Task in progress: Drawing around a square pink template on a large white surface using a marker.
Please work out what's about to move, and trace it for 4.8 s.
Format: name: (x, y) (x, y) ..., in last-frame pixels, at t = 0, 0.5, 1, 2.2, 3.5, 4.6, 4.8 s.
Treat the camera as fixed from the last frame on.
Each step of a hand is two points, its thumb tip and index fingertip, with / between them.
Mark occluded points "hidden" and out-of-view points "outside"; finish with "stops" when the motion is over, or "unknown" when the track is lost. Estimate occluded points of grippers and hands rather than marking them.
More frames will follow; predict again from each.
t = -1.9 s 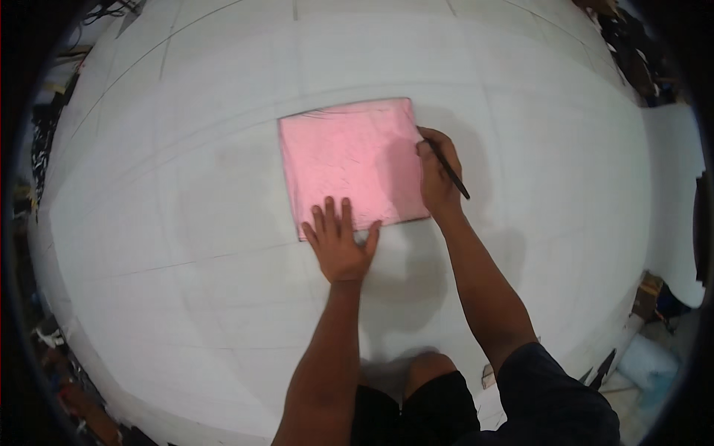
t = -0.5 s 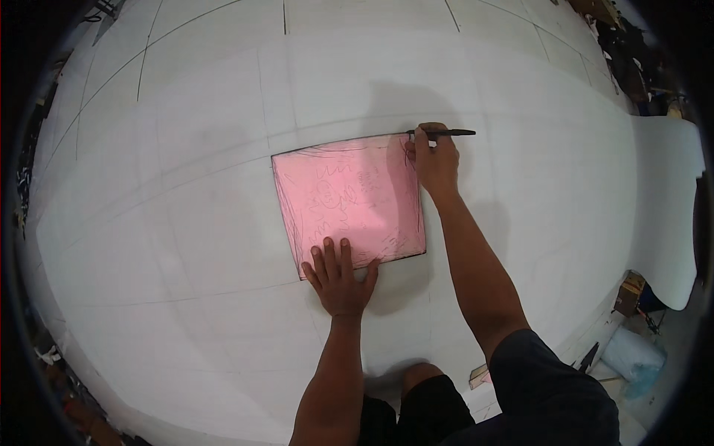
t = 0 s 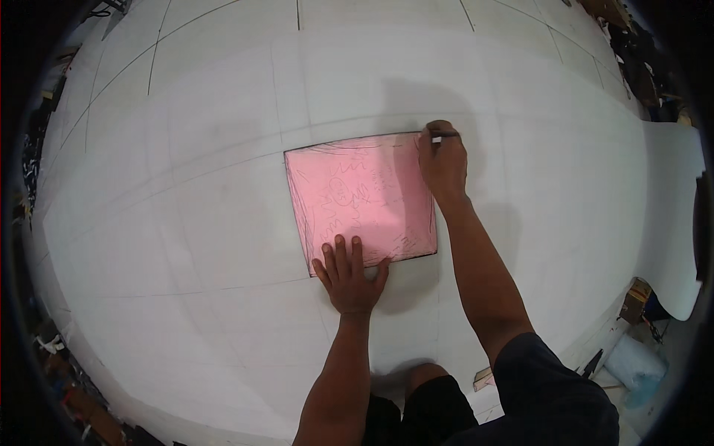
pink square template: (363, 201) (364, 197) (359, 199) (358, 198) (350, 101) (345, 84) (346, 85)
black marker: (442, 135) (280, 161) (458, 147) (441, 235) (458, 155) (446, 133) (448, 136)
left hand: (383, 256)/(354, 235) (376, 258)/(350, 237) (378, 256)/(350, 235) (372, 254)/(348, 231) (355, 149)/(324, 120) (360, 133)/(331, 107) (365, 132)/(334, 107)
right hand: (427, 129)/(431, 126) (286, 163)/(284, 152) (437, 139)/(438, 131) (434, 233)/(439, 229) (454, 139)/(459, 129) (418, 125)/(442, 114) (420, 128)/(443, 114)

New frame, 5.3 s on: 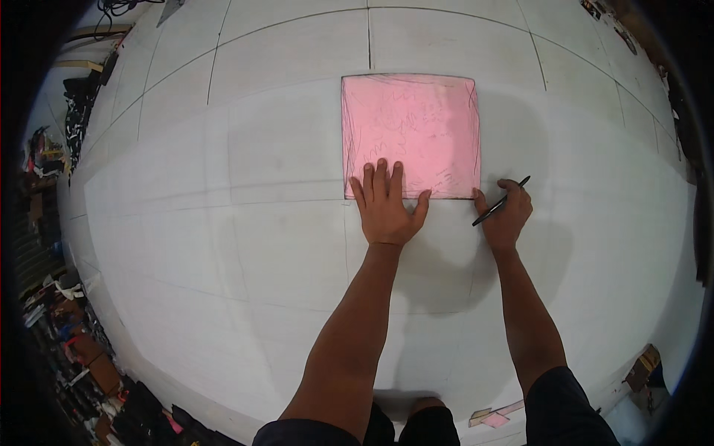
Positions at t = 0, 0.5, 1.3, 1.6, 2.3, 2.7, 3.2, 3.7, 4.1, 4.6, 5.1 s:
black marker: (501, 201) (497, 201) (408, 73) (368, 67) (501, 80) (486, 74) (400, 68) (499, 92) (482, 192) (488, 103) (483, 323)
left hand: (423, 189)/(397, 160) (421, 191)/(393, 160) (425, 197)/(394, 161) (425, 199)/(394, 166) (426, 197)/(394, 164) (426, 197)/(395, 165) (421, 199)/(388, 166) (422, 196)/(391, 163) (423, 196)/(392, 163) (421, 192)/(391, 163) (412, 186)/(383, 155)
right hand: (476, 189)/(501, 178) (474, 188)/(499, 178) (380, 70)/(379, 70) (347, 69)/(349, 73) (478, 73)/(477, 79) (473, 73)/(479, 76) (382, 65)/(386, 65) (481, 83)/(481, 82) (484, 178)/(481, 163) (478, 122)/(485, 123) (476, 308)/(479, 300)

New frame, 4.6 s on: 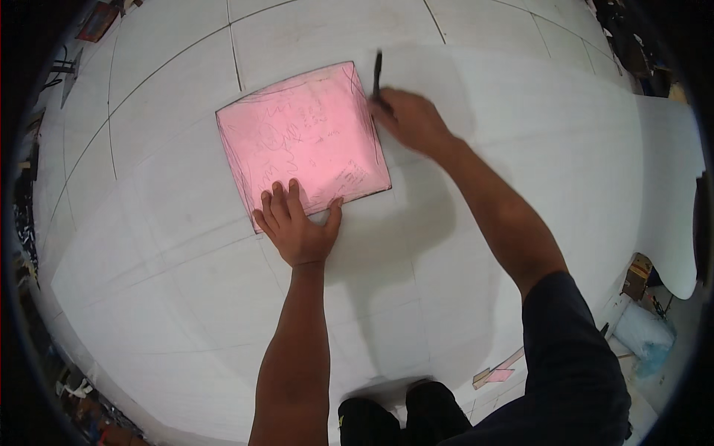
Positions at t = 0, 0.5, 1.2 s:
pink square template: (303, 143) (298, 145) (336, 290)
black marker: (377, 80) (443, 302) (436, 342)
left hand: (333, 196)/(292, 178) (321, 194)/(281, 175) (355, 326)/(337, 320)
right hand: (370, 104)/(380, 102) (430, 289)/(431, 281) (430, 334)/(432, 326)

